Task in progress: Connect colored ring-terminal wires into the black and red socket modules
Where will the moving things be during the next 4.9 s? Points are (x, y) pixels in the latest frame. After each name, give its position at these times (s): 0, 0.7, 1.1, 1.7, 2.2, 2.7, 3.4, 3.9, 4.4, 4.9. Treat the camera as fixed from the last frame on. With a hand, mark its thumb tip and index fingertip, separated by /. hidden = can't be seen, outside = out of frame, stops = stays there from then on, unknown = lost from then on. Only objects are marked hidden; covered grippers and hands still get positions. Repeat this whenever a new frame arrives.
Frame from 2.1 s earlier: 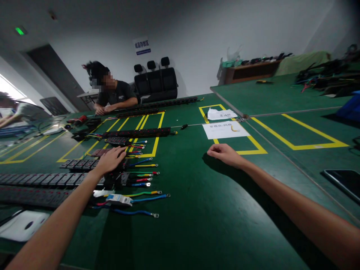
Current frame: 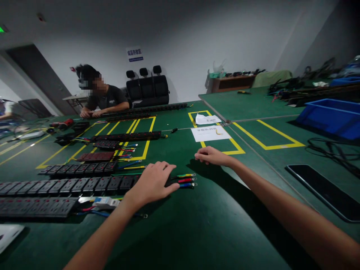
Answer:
long black socket strip with green, red and blue wires: (84, 186) (92, 182) (89, 183) (82, 184) (85, 183) (94, 181) stops
left hand: (177, 185)/(175, 168) (183, 186)/(183, 177) stops
right hand: (194, 156)/(197, 161) (183, 172)/(200, 177) (184, 170)/(197, 174) (188, 173)/(198, 177) (191, 177)/(195, 180) (194, 172)/(203, 178) (196, 180)/(206, 180) (195, 179)/(206, 177) (196, 185)/(205, 180) (196, 184)/(205, 180)

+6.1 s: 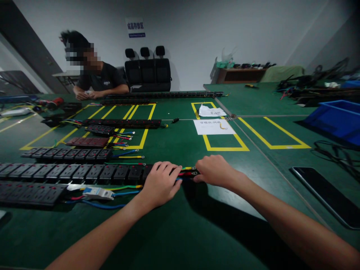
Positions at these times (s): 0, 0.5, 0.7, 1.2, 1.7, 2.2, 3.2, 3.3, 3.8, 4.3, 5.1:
right hand: (195, 177)/(204, 171) (195, 178)/(203, 171) (195, 178)/(203, 172) (195, 178)/(203, 172) (198, 169)/(206, 168) (197, 166)/(207, 167) (194, 169)/(196, 175) (193, 169)/(196, 175) stops

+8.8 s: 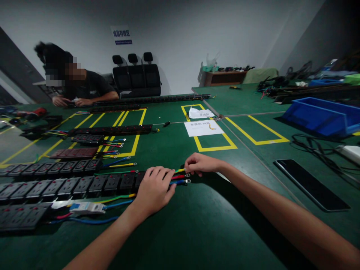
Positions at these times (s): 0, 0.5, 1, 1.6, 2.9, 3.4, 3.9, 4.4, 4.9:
left hand: (174, 184)/(175, 172) (174, 183)/(175, 172) (174, 183)/(175, 172) (174, 184)/(175, 172) (174, 184)/(175, 171) (174, 184)/(175, 172) (175, 184)/(175, 171) (178, 185)/(179, 180) (179, 183)/(181, 181)

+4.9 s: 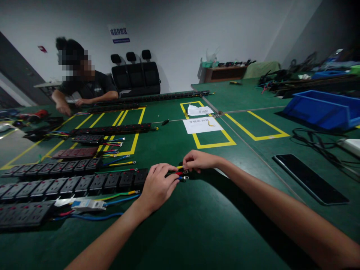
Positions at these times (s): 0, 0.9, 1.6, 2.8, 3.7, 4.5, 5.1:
long black socket strip with green, red and blue wires: (70, 185) (69, 186) (29, 202) outside outside outside outside
left hand: (177, 180)/(179, 178) (167, 180)/(165, 165) (150, 185)/(158, 172) (125, 181)/(137, 167) (111, 185)/(124, 171) (81, 189)/(98, 172) (82, 170)/(86, 163)

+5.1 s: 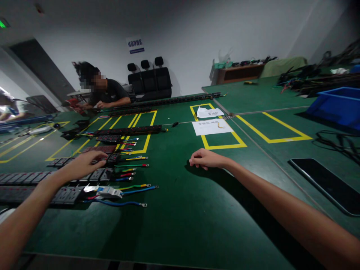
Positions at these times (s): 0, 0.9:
short black socket strip with yellow and blue wires: (84, 160) (94, 159)
left hand: (105, 162)/(108, 157) (117, 161)/(127, 152)

